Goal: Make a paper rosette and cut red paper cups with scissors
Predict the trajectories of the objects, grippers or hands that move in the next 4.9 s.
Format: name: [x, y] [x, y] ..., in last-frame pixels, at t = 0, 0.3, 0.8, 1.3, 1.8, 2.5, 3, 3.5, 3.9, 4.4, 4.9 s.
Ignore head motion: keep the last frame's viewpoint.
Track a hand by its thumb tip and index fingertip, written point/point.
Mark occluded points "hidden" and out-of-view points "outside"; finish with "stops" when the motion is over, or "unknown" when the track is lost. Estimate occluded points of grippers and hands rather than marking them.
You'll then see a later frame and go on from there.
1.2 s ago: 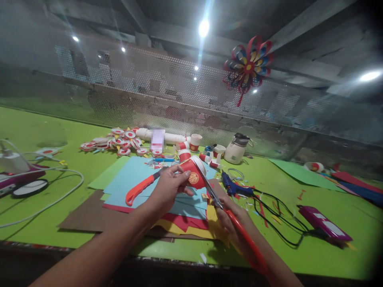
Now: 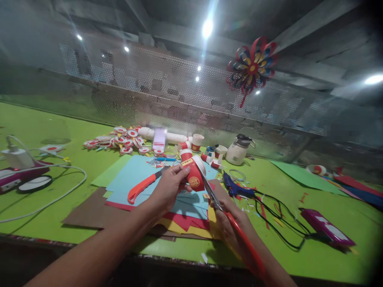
large scissors with red and yellow handles: [220, 208] [220, 210] [233, 214] [242, 224] [230, 213] [218, 208] [213, 208] [213, 207] [212, 207] [214, 210] [213, 212]
red paper cup piece with gold print: [193, 174] [194, 174] [198, 167] [204, 174] [197, 171] [198, 170] [192, 171] [191, 172] [190, 169] [190, 174] [191, 175]
left hand: [193, 168]/[191, 175] [193, 168]/[192, 174] [200, 174]/[198, 159] [203, 182]/[203, 161] [202, 176]/[195, 160] [202, 174]/[199, 168] [192, 164]/[189, 166] [192, 164]/[187, 167] [190, 163]/[189, 165] [191, 163]/[188, 167] [191, 163]/[191, 167]
right hand: [215, 210]/[209, 206] [214, 210]/[208, 206] [237, 222]/[222, 217] [241, 235]/[235, 226] [232, 215]/[223, 225] [217, 207]/[208, 208] [211, 209]/[200, 201] [211, 208]/[202, 207] [209, 210]/[204, 214] [211, 213]/[203, 213] [210, 214]/[204, 214]

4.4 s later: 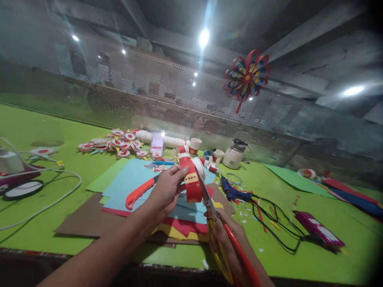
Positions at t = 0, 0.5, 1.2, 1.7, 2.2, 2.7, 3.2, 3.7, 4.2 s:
left hand: [192, 168]/[189, 172] [193, 168]/[192, 171] [198, 174]/[197, 177] [200, 176]/[200, 180] [194, 168]/[198, 169] [193, 166]/[189, 173] [193, 167]/[191, 174] [196, 171]/[195, 177] [195, 171]/[193, 178]
right hand: [213, 218]/[204, 218] [212, 219]/[205, 219] [218, 221]/[207, 218] [219, 221]/[206, 213] [217, 225]/[207, 220] [212, 222]/[203, 219] [211, 222]/[203, 218] [213, 222]/[203, 219] [215, 220]/[205, 222]

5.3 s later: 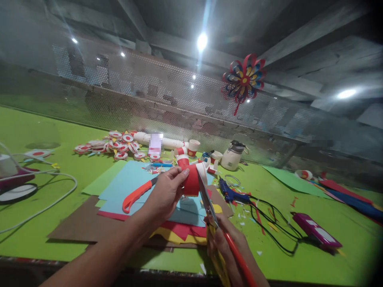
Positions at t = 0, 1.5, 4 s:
large scissors with red and yellow handles: [214, 221] [209, 215] [214, 179]
red paper cup piece with gold print: [191, 180] [193, 183] [180, 155]
left hand: [191, 170]/[191, 173] [195, 174]/[195, 177] [181, 154]/[181, 154]
right hand: [215, 226]/[205, 225] [205, 217]/[198, 217] [216, 177]/[203, 178]

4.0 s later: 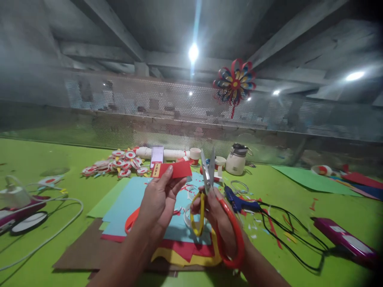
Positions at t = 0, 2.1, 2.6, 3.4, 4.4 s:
large scissors with red and yellow handles: [209, 191] [206, 199] [228, 218] [230, 228] [234, 232]
red paper cup piece with gold print: [173, 170] [174, 179] [183, 184] [188, 190] [189, 190]
left hand: [174, 169]/[174, 170] [177, 176]/[179, 178] [188, 181]/[188, 184] [195, 188]/[195, 190] [195, 188]/[197, 191]
right hand: [210, 190]/[200, 191] [206, 198]/[196, 203] [231, 228]/[216, 225] [231, 236]/[218, 236] [230, 236]/[230, 252]

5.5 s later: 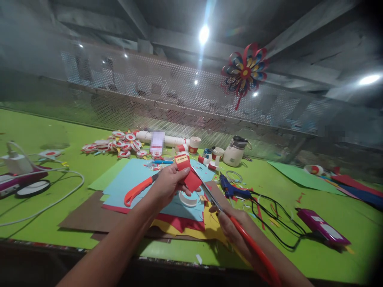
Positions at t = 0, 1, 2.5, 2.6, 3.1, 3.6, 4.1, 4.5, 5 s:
large scissors with red and yellow handles: [221, 211] [216, 209] [218, 212] [220, 214] [226, 216] [236, 228] [233, 227] [231, 224] [229, 221]
red paper cup piece with gold print: [189, 173] [189, 173] [196, 179] [197, 180] [189, 176] [190, 180] [189, 189] [188, 190] [186, 189]
left hand: [195, 169]/[195, 172] [193, 169]/[194, 169] [191, 165]/[196, 171] [187, 163]/[193, 166] [194, 175]/[197, 160] [195, 183]/[200, 170] [196, 191]/[205, 178] [195, 190]/[205, 178] [195, 188]/[203, 176]
right hand: [217, 210]/[210, 215] [209, 209]/[202, 196] [211, 211]/[207, 210] [213, 212]/[208, 206] [221, 222]/[214, 217] [233, 242]/[225, 232] [227, 235]/[223, 230] [226, 229]/[223, 236] [222, 226]/[221, 233]

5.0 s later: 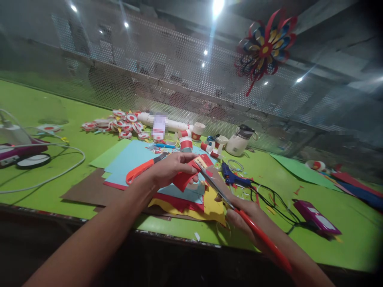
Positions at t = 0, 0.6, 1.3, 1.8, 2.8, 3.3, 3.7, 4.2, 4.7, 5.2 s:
large scissors with red and yellow handles: [231, 206] [229, 205] [229, 204] [229, 203] [247, 211] [241, 205] [240, 205] [236, 202] stops
left hand: [199, 172]/[207, 161] [197, 172]/[206, 162] [199, 173]/[205, 165] [202, 169]/[203, 166] [207, 162]/[202, 168] stops
right hand: [224, 210]/[221, 216] [222, 206]/[218, 214] [220, 207]/[220, 213] [218, 206]/[217, 211] [249, 221]/[235, 216] [239, 210]/[225, 209] [237, 208]/[225, 211] [235, 206]/[222, 206] [237, 206]/[223, 206] [234, 205]/[223, 206]

